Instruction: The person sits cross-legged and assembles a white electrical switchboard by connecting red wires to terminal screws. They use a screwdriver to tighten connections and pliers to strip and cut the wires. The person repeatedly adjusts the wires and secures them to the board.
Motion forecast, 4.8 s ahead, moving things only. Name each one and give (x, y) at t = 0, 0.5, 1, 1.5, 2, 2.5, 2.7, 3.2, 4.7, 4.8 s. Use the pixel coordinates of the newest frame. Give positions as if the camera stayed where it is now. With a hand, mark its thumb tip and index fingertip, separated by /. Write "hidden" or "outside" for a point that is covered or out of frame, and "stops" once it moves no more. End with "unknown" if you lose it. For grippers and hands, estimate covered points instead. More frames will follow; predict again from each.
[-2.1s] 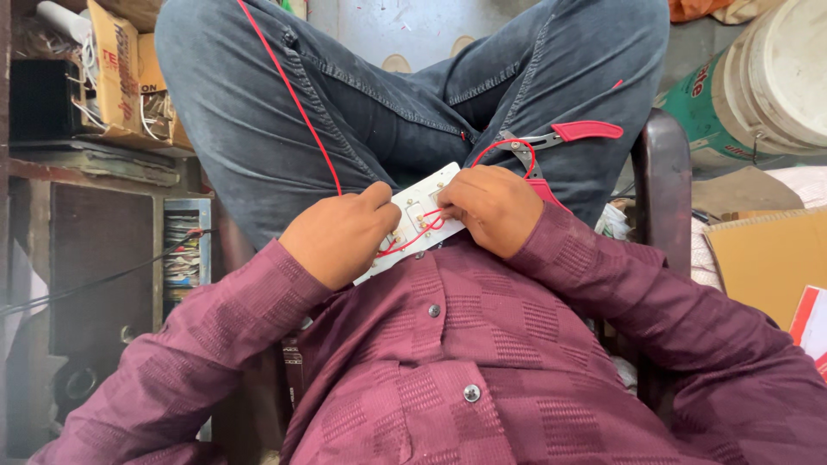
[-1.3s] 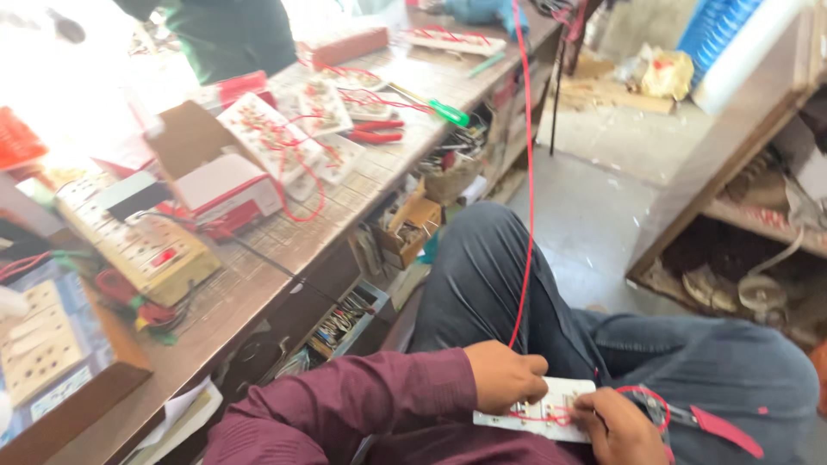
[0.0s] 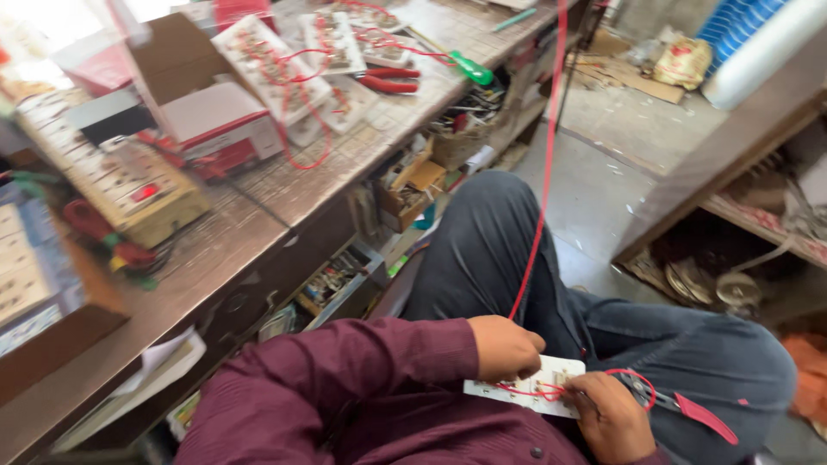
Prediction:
white switchboard with red wiring: (527, 385) (513, 381) (508, 384) (512, 386) (514, 383) (514, 384) (513, 386) (507, 386) (496, 353) (496, 353)
yellow and green screwdriver: hidden hidden hidden hidden hidden hidden hidden (586, 460) (586, 404) (586, 404)
left hand: (511, 379)/(517, 377) (483, 376)/(510, 381) (485, 371)/(499, 384) (505, 380)/(518, 380) (521, 385)/(539, 383) (527, 386)/(539, 384) (525, 385)/(536, 391) (510, 374)/(530, 382) (505, 347)/(517, 358) (505, 347)/(517, 358)
right hand: (574, 392)/(572, 386) (561, 393)/(561, 388) (553, 396)/(555, 385) (555, 398)/(560, 388) (561, 394)/(564, 384) (561, 396)/(563, 384) (561, 396)/(562, 385) (580, 398)/(585, 390) (608, 442)/(589, 408) (609, 443)/(589, 408)

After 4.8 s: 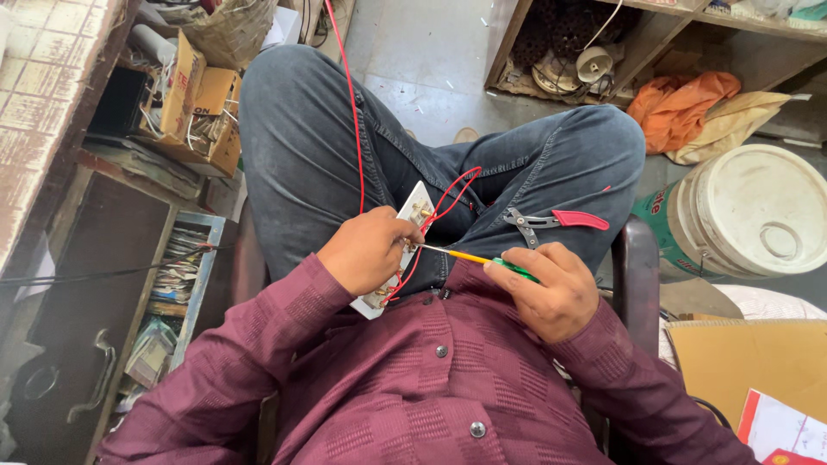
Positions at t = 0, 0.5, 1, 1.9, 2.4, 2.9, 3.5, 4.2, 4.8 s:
white switchboard with red wiring: (395, 251) (398, 250) (401, 248) (404, 247) (404, 247) (404, 241) (404, 273) (426, 269) (93, 3)
yellow and green screwdriver: (485, 261) (475, 260) (481, 266) (469, 289) (466, 291) (460, 291) (532, 189) (614, 172) (576, 191)
left hand: (401, 240)/(418, 243) (403, 240)/(418, 243) (399, 279)/(406, 259) (393, 275)/(404, 264) (394, 271)/(405, 264) (395, 266)/(407, 245) (388, 284)/(409, 241) (400, 284)/(415, 266) (63, 23)/outside
right hand: (516, 281)/(488, 263) (505, 288)/(485, 265) (493, 280)/(495, 260) (495, 311)/(478, 294) (487, 307)/(479, 289) (471, 295)/(468, 301) (530, 213)/(535, 197) (582, 185)/(570, 175) (548, 197)/(536, 190)

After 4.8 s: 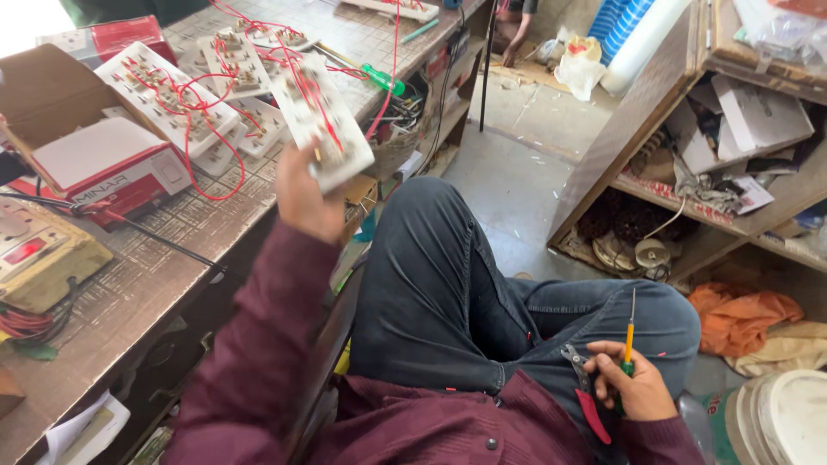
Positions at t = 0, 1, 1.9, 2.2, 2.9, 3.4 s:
white switchboard with red wiring: (320, 123) (242, 49) stops
yellow and green screwdriver: (628, 354) (626, 311) (572, 340) (583, 340) (576, 335) (608, 329)
long red wire: (394, 71) (555, 123) (573, 178) (594, 162) (564, 143) (583, 149)
left hand: (311, 131)/(314, 111) (622, 374)/(629, 379) (570, 316)/(568, 332) (571, 317)/(575, 326) (572, 327)/(565, 335) (571, 336)/(561, 342)
right hand: (599, 351)/(587, 342) (570, 332)/(554, 314) (549, 340)/(545, 326) (549, 347)/(544, 327) (540, 345)/(534, 333) (574, 322)/(563, 325)

